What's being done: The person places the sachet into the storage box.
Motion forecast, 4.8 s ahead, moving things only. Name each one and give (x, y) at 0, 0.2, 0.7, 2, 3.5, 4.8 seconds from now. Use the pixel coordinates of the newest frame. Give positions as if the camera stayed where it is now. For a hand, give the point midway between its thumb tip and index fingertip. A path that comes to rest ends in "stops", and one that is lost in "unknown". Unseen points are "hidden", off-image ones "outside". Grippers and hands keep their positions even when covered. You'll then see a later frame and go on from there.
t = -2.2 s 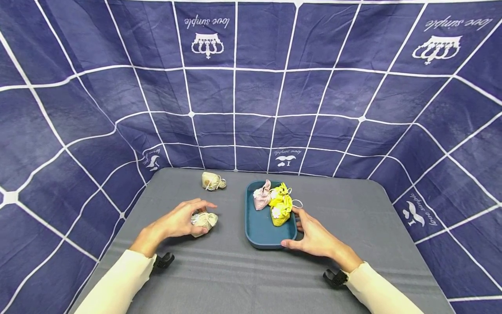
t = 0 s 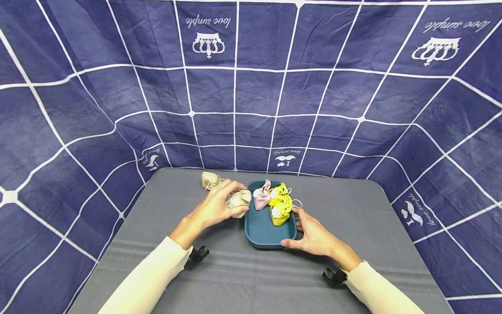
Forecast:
beige drawstring sachet: (239, 202) (244, 203) (253, 205) (264, 208) (264, 220) (264, 220)
left hand: (244, 202) (247, 202) (257, 203) (267, 206) (233, 189) (211, 182)

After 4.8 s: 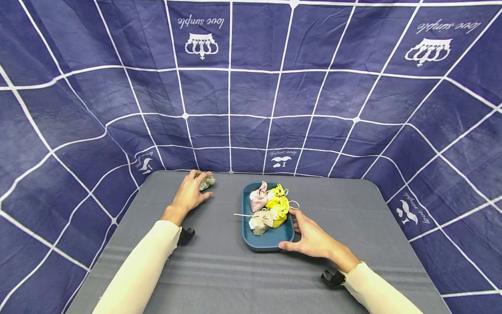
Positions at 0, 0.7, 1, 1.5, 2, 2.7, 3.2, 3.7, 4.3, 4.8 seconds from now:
beige drawstring sachet: (206, 183) (207, 189) (207, 188) (208, 188) (211, 189) (219, 190) (227, 193) (235, 198) (246, 206) (259, 213)
left hand: (206, 185) (202, 181) (206, 187) (206, 186) (208, 187) (216, 187) (223, 190) (231, 196) (244, 203) (258, 210)

